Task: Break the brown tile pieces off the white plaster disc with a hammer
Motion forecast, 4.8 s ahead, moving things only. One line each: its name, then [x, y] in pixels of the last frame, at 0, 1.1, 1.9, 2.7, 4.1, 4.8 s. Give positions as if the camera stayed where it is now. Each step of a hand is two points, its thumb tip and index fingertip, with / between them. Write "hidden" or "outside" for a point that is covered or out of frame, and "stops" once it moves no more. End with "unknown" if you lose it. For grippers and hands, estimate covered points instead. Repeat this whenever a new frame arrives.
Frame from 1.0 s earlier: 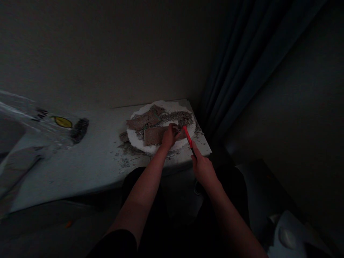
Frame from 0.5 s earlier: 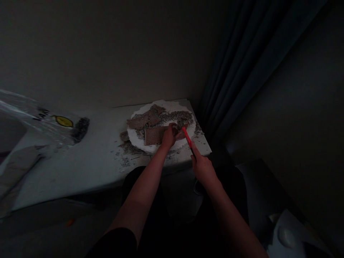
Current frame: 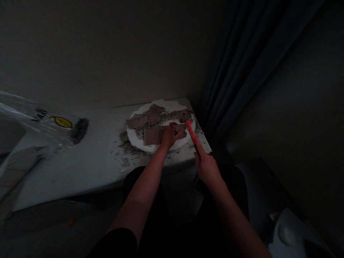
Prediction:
red and black handled hammer: [193, 135] [189, 144] [193, 144] [194, 144] [194, 144] [195, 136]
left hand: [179, 134]/[177, 126] [177, 142]/[173, 127] [139, 159]/[140, 155] [177, 132]/[178, 131] [180, 131]/[180, 132] [182, 131]/[179, 134]
right hand: [195, 155]/[197, 139] [193, 160]/[193, 145] [194, 162]/[197, 148] [197, 161]/[198, 147] [197, 161]/[199, 147] [197, 155]/[198, 140]

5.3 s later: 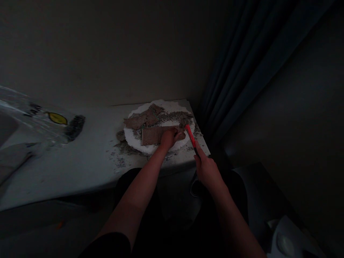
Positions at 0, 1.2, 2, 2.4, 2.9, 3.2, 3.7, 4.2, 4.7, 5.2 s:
red and black handled hammer: [193, 140] [196, 138] [192, 139] [192, 138] [192, 139] [193, 141] [190, 141] [191, 145] [182, 116] [177, 121]
left hand: [181, 132]/[179, 134] [181, 133]/[179, 134] [181, 133]/[179, 134] [181, 133]/[179, 135] [181, 134]/[179, 135] [182, 135]/[179, 131] [178, 139]/[175, 132] [168, 148]/[167, 151] [177, 193]/[178, 185] [185, 201]/[189, 194]
right hand: [195, 157]/[197, 142] [197, 156]/[199, 140] [194, 157]/[196, 142] [193, 158]/[196, 142] [194, 158]/[197, 143] [194, 158]/[197, 143] [193, 159]/[195, 144] [194, 161]/[196, 148] [187, 123]/[186, 115] [184, 128]/[184, 123]

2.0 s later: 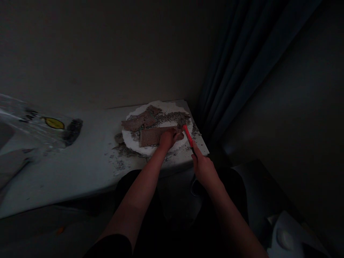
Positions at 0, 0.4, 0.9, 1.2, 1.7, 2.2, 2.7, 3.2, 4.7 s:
red and black handled hammer: [190, 139] [190, 138] [190, 140] [191, 141] [188, 141] [190, 145] [180, 117] [176, 123] [177, 123]
left hand: [179, 134]/[177, 134] [179, 134]/[177, 135] [179, 135]/[177, 135] [180, 136]/[177, 132] [177, 140]/[173, 133] [167, 149]/[165, 152] [177, 194]/[178, 186] [185, 200]/[189, 194] [180, 198]/[186, 187]
right hand: [192, 157]/[194, 142] [192, 157]/[194, 142] [193, 158]/[195, 143] [193, 158]/[195, 143] [191, 159]/[193, 144] [193, 161]/[194, 148] [185, 124]/[184, 115] [182, 128]/[182, 124] [168, 138]/[169, 138]

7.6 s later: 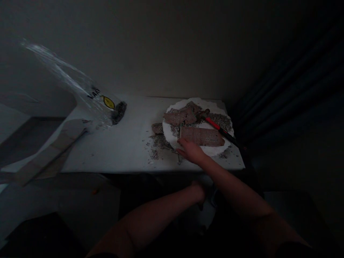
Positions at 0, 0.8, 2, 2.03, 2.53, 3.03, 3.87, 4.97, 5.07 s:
right hand: [179, 149]/[179, 144] [208, 140]/[208, 141] [211, 140]/[210, 141] [211, 140]/[210, 141] [212, 140]/[211, 141] [211, 140]/[211, 140] [184, 147]/[186, 141] [213, 140]/[213, 141] [212, 141]/[213, 141]

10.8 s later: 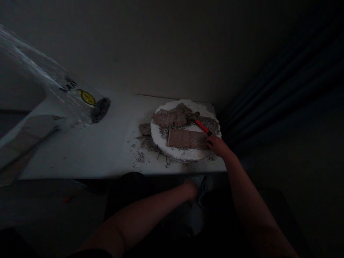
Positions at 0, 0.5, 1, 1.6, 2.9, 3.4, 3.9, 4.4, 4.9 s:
right hand: [208, 144]/[206, 144] [207, 142]/[206, 143] [207, 144]/[206, 144] [206, 144]/[206, 144] [207, 143]/[206, 143] [196, 150]/[196, 151] [208, 131]/[208, 132] [206, 143]/[205, 143] [206, 143]/[205, 144]

